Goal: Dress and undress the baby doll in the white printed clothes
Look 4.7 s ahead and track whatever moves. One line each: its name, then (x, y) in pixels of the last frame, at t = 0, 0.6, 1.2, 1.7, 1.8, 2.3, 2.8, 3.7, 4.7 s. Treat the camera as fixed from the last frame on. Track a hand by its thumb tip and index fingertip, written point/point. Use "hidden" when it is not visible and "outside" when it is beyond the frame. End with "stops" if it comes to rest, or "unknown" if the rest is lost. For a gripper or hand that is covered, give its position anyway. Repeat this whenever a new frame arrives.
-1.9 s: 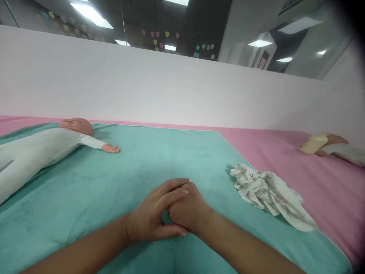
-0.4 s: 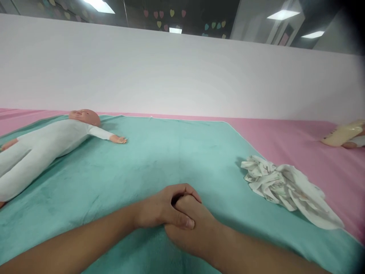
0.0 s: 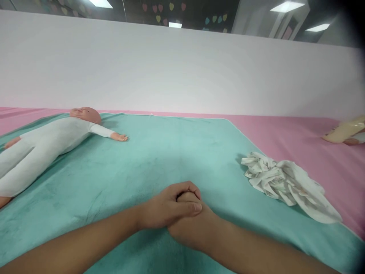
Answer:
left hand: (201, 208)/(201, 204) (190, 187)/(199, 195) (187, 193)/(196, 200) (186, 188)/(190, 190) (186, 187)/(191, 189) (183, 178)/(191, 178) (183, 176)/(191, 178) (174, 166)/(179, 169) (179, 171)/(182, 165)
right hand: (176, 224)/(176, 229) (175, 217)/(175, 223) (171, 217)/(171, 221) (175, 211)/(173, 215) (174, 211)/(173, 214) (178, 202)/(178, 209) (181, 199)/(180, 205) (180, 169)/(178, 177) (197, 157)/(193, 160)

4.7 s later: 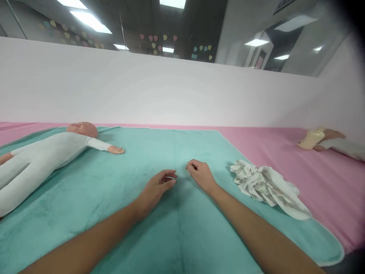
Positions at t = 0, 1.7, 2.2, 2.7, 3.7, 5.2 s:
white printed baby shirt: (275, 188) (205, 160) (158, 153) (158, 171) (144, 177) (152, 193)
left hand: (175, 180)/(177, 174) (167, 176)/(169, 171) (126, 152)/(134, 150) (116, 148)/(115, 147) (126, 153)/(126, 162) unknown
right hand: (190, 166)/(187, 170) (202, 59)/(205, 75) (195, 123)/(193, 125) (197, 150)/(201, 153) (186, 162)/(182, 152) (187, 171)/(189, 170)

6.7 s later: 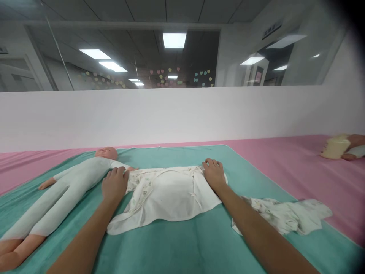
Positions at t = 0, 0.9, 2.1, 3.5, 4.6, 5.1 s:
left hand: (128, 172)/(125, 171) (184, 207)/(188, 194) (194, 194)/(200, 184) (196, 182)/(196, 173) stops
right hand: (207, 168)/(204, 167) (203, 183)/(210, 189) (220, 166)/(222, 170) (220, 164)/(220, 165) (223, 168)/(222, 163) (196, 175)/(194, 170)

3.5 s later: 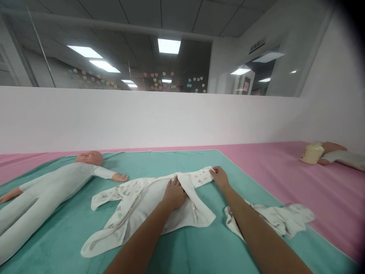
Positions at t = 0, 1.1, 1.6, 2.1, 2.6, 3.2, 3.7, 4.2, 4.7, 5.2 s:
left hand: (188, 189)/(187, 180) (187, 189)/(188, 181) (186, 190)/(187, 181) (181, 196)/(180, 186) (200, 254)/(209, 233) (200, 236)/(204, 230) (202, 233)/(203, 235) (206, 240)/(212, 224) (204, 243)/(204, 240) (206, 247)/(213, 238)
right hand: (212, 170)/(212, 171) (215, 173)/(214, 168) (188, 182)/(186, 177) (198, 183)/(199, 178) (188, 190)/(188, 192) (187, 185)/(188, 181) (190, 179)/(189, 180) (188, 179)/(189, 178) (191, 182)/(190, 176) (187, 182)/(183, 173)

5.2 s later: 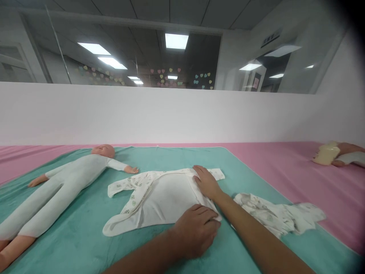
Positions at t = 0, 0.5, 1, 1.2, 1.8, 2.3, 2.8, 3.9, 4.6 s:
white printed baby shirt: (168, 197) (167, 197) (167, 197) (163, 197) (170, 195) (176, 195) (173, 194) stops
left hand: (216, 234)/(222, 226) (201, 226)/(205, 226) (133, 215)/(131, 213) (131, 204)/(131, 210) (119, 187)/(123, 189) (118, 182)/(115, 180) (105, 186)/(112, 179) (131, 187)/(130, 189) (127, 188)/(126, 192)
right hand: (195, 176)/(192, 167) (185, 190)/(185, 177) (186, 187)/(183, 181) (176, 182)/(174, 180) (156, 181)/(157, 174) (156, 184)/(155, 176) (154, 187)/(151, 176) (146, 192)/(143, 187) (146, 192)/(144, 183)

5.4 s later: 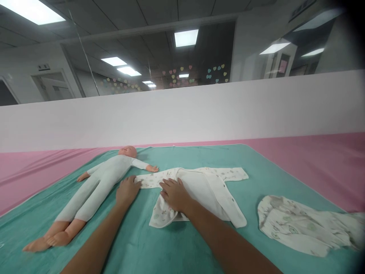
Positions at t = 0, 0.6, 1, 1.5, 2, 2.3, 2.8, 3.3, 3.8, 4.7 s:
left hand: (140, 181)/(137, 178) (136, 179)/(138, 171) (142, 177)/(146, 170) (153, 183)/(154, 176) (174, 193)/(169, 198) (180, 201)/(176, 205) (166, 192)/(169, 190) (177, 193)/(175, 182) (177, 196)/(173, 200) (156, 200)/(161, 202)
right hand: (162, 191)/(159, 186) (159, 197)/(155, 187) (157, 196)/(158, 184) (178, 177)/(178, 176) (169, 176)/(176, 178) (171, 173)/(178, 176) (176, 168)/(179, 169) (171, 178)/(169, 169) (170, 172)/(170, 171) (168, 179)/(162, 177)

